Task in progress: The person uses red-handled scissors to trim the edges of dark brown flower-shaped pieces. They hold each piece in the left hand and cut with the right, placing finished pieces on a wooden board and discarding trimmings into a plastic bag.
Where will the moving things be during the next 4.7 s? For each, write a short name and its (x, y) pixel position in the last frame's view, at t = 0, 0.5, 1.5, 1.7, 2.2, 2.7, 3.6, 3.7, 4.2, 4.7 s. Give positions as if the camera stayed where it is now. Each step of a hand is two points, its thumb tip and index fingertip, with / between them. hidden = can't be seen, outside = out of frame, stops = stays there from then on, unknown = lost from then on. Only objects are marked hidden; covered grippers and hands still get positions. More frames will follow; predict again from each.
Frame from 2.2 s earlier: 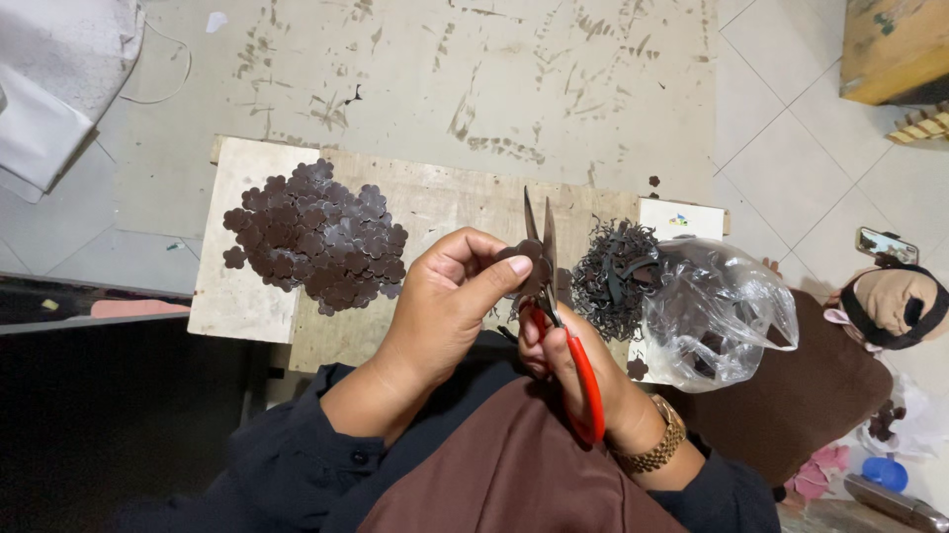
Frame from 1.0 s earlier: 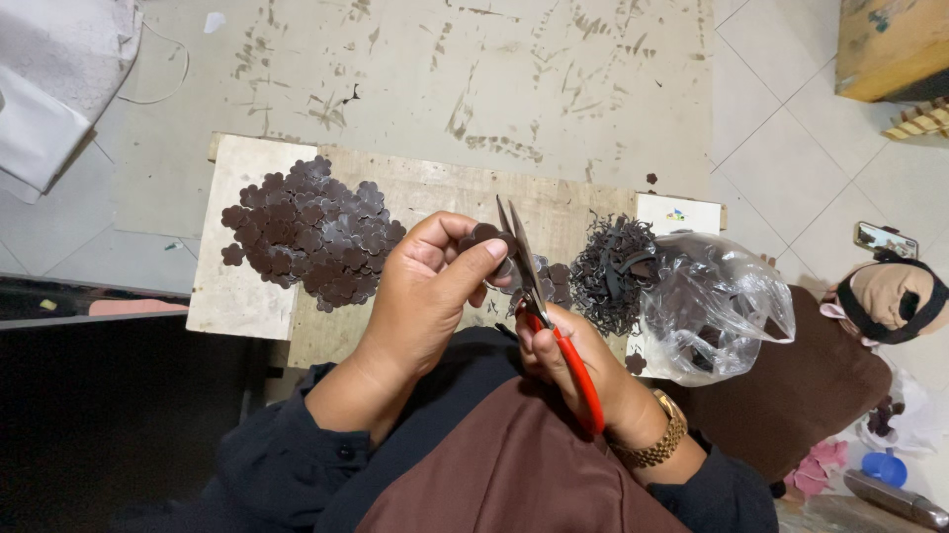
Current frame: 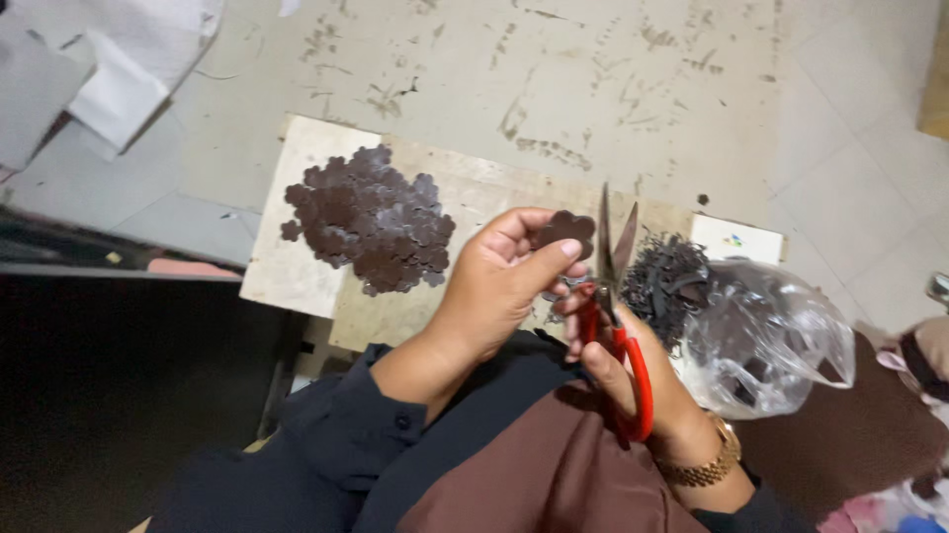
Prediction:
red-handled scissors: (611, 308) (586, 308) (580, 317) (580, 318) (579, 318) (588, 318) (612, 302) (614, 299) (614, 300) (607, 308)
dark brown flower-shaped piece: (565, 237) (556, 243) (551, 248) (552, 250) (549, 251) (558, 258) (594, 258) (597, 256) (605, 260) (595, 262)
left hand: (566, 246)/(571, 226) (561, 250)/(561, 229) (552, 263)/(535, 207) (552, 264)/(535, 210) (550, 264)/(537, 230) (563, 267)/(554, 251) (599, 260)/(583, 271) (599, 259)/(586, 270) (610, 261)/(591, 275) (598, 258)/(593, 263)
right hand: (586, 351)/(563, 301) (596, 346)/(549, 324) (586, 356)/(546, 327) (592, 353)/(552, 338) (589, 346)/(558, 345) (601, 349)/(556, 339) (614, 323)/(571, 326) (615, 321)/(569, 318) (624, 322)/(570, 331) (628, 343)/(558, 333)

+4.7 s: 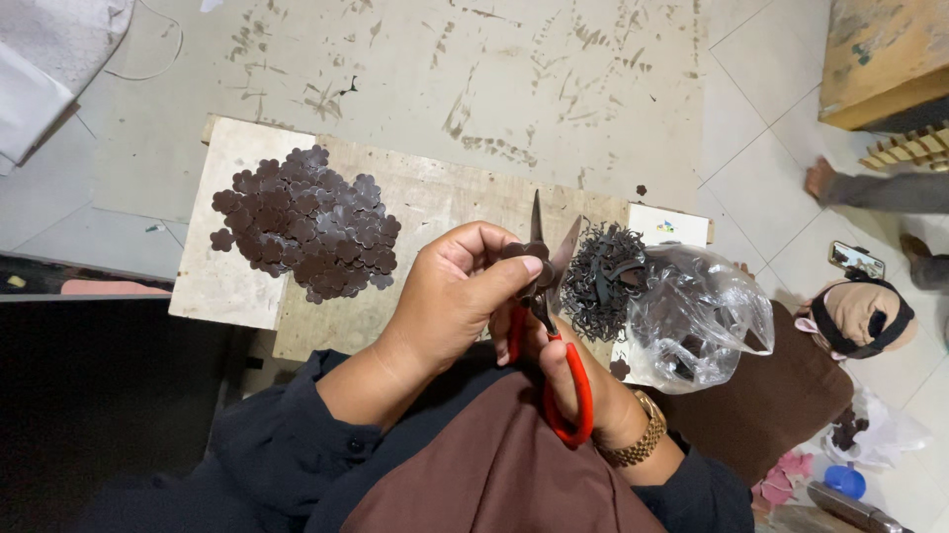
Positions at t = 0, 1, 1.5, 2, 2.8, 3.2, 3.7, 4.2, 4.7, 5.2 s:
dark brown flower-shaped piece: (526, 265) (536, 258) (519, 251) (527, 256) (534, 258) (532, 261) (533, 258) (517, 247) (505, 245) (503, 245)
left hand: (529, 262)/(525, 266) (538, 252)/(532, 250) (512, 246)/(508, 238) (523, 251)/(506, 249) (525, 253)/(512, 250) (523, 255)/(509, 251) (527, 250)/(514, 247) (513, 248)/(499, 234) (509, 247)/(508, 228) (516, 249)/(506, 218)
right hand: (561, 344)/(499, 337) (557, 316)/(520, 331) (552, 333)/(503, 307) (545, 343)/(497, 308) (559, 318)/(511, 328) (562, 343)/(498, 320) (559, 324)/(524, 340) (548, 343)/(504, 318) (548, 326)/(513, 315) (546, 336)/(499, 314)

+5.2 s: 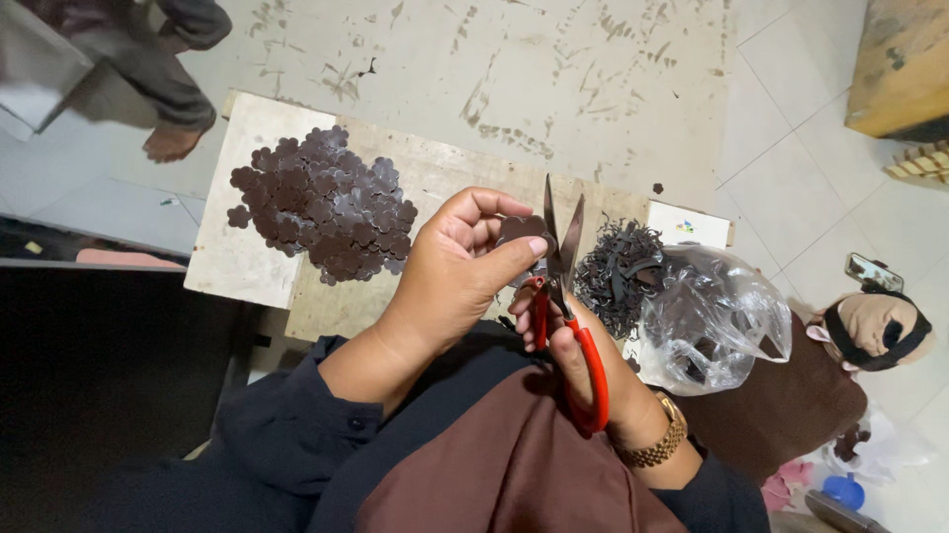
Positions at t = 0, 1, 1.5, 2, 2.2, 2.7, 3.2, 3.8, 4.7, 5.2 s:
red-handled scissors: (559, 298) (550, 298) (551, 299) (544, 302) stops
dark brown flower-shaped piece: (523, 238) (512, 236) (507, 230) (500, 231) (505, 232) (506, 232) (514, 230) (508, 229) (508, 239) (510, 245)
left hand: (537, 243)/(528, 211) (527, 238)/(506, 202) (523, 236)/(502, 217) (515, 235)/(512, 223) (513, 242)/(499, 215) (516, 242)/(497, 221) (518, 238)/(510, 225) (512, 238)/(499, 219) (509, 248)/(491, 221) (517, 256)/(505, 235)
right hand: (564, 333)/(513, 307) (560, 324)/(526, 334) (561, 324)/(536, 338) (562, 332)/(509, 324) (553, 336)/(506, 323) (549, 331)/(509, 311) (558, 338)/(506, 322) (558, 331)/(520, 336) (559, 345)/(518, 335) (553, 348)/(512, 333)

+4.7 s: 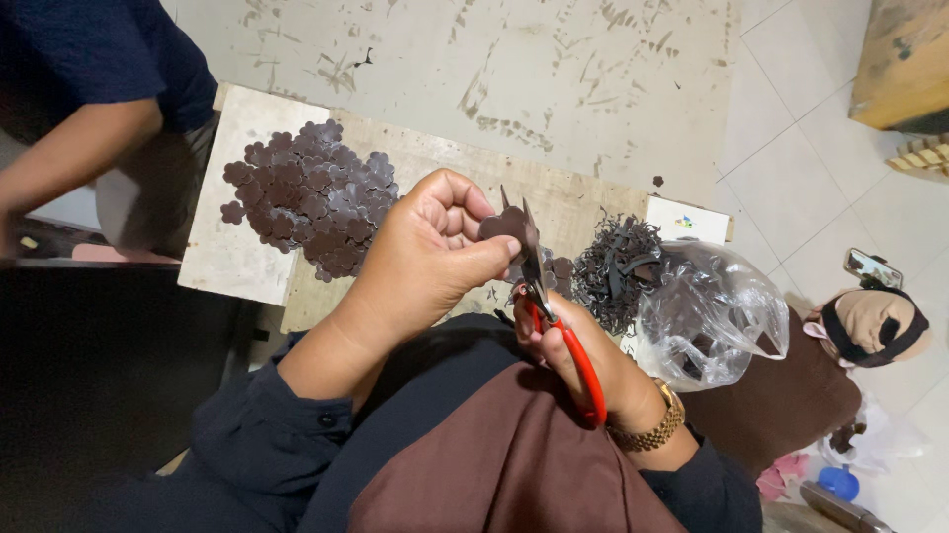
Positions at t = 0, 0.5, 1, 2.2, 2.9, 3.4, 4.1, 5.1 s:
red-handled scissors: (541, 302) (543, 302) (545, 302) (563, 293) (552, 293) stops
dark brown flower-shaped piece: (507, 232) (510, 239) (520, 246) (543, 254) (536, 254) (536, 252) (536, 248) (525, 248)
left hand: (509, 241)/(491, 214) (516, 249)/(504, 228) (522, 252)/(514, 246) (542, 250)/(538, 257) (533, 245)/(532, 244) (534, 242)/(532, 244) (531, 238)/(532, 238) (523, 235)/(525, 227)
right hand: (559, 339)/(518, 328) (553, 342)/(512, 326) (571, 343)/(503, 306) (567, 315)/(526, 318) (568, 322)/(516, 326) (566, 314)/(525, 325) (559, 318)/(522, 329) (570, 329)/(514, 329)

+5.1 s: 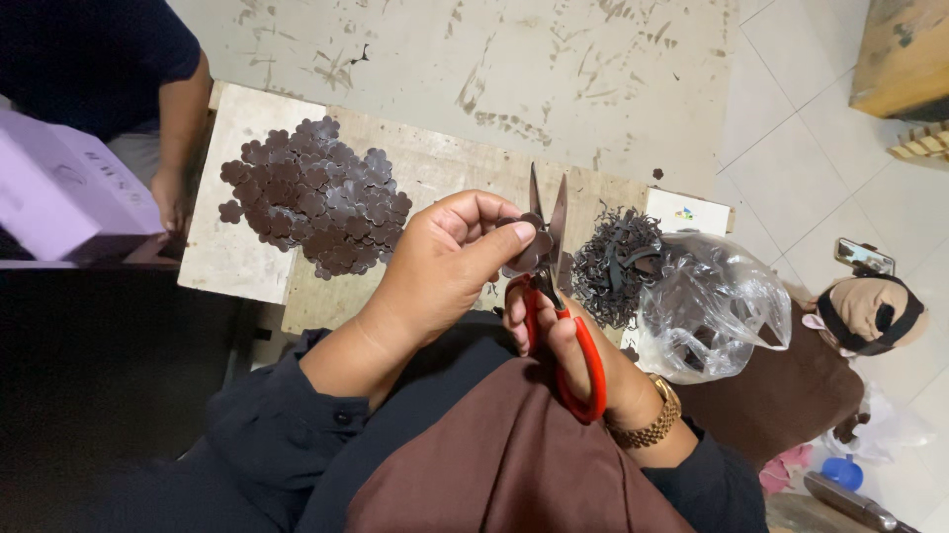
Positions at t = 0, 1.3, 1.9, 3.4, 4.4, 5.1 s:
red-handled scissors: (550, 290) (565, 272) (681, 333) (605, 415) (599, 426) (631, 364)
dark brown flower-shaped piece: (525, 243) (505, 230) (484, 227) hidden hidden hidden
dark brown flower-shaped piece: hidden hidden hidden hidden (549, 276) (582, 260)
left hand: (522, 230)/(525, 222) (512, 233)/(521, 218) (482, 234)/(496, 210) (486, 327)/(483, 257) (551, 286)/(558, 264) (570, 259)/(579, 248)
right hand: (570, 324)/(515, 324) (567, 281)/(539, 308) (760, 344)/(629, 363) (603, 398)/(584, 411) (600, 408)/(579, 420) (605, 360)/(608, 369)

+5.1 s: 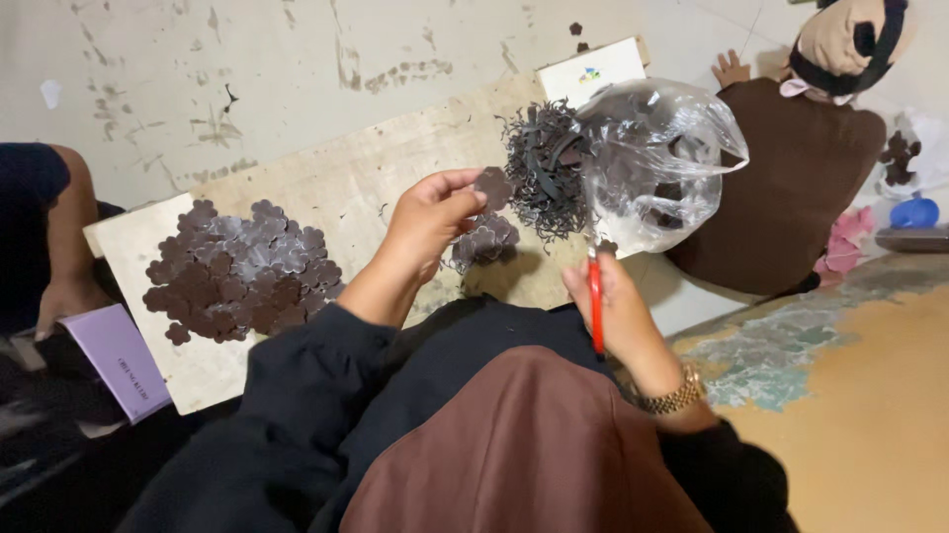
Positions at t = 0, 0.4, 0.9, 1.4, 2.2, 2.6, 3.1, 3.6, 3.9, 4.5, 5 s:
red-handled scissors: (593, 259) (483, 219) (450, 263) (470, 269) (584, 217) (550, 266) (536, 275) stops
dark brown flower-shaped piece: (491, 188) (473, 196) hidden hidden (510, 229) (479, 211) (478, 216) (482, 213) (475, 215) (473, 212) (465, 209)
left hand: (477, 196)/(483, 179) (459, 199)/(470, 206) (481, 297)/(487, 296) (504, 246)/(509, 240) (500, 240)/(498, 223) (471, 215)/(470, 208) (473, 217)/(460, 219) (477, 214)/(465, 218) (470, 216)/(455, 219) (469, 211)/(455, 216) (462, 205)/(452, 205)
right hand: (565, 270)/(577, 274) (505, 227)/(523, 206) (478, 257)/(483, 245) (494, 265)/(509, 250) (534, 246)/(554, 227) (522, 302)/(520, 254) (542, 306)/(511, 296) (539, 292)/(517, 300) (536, 298)/(525, 309) (528, 296)/(523, 308) (532, 298)/(536, 314)

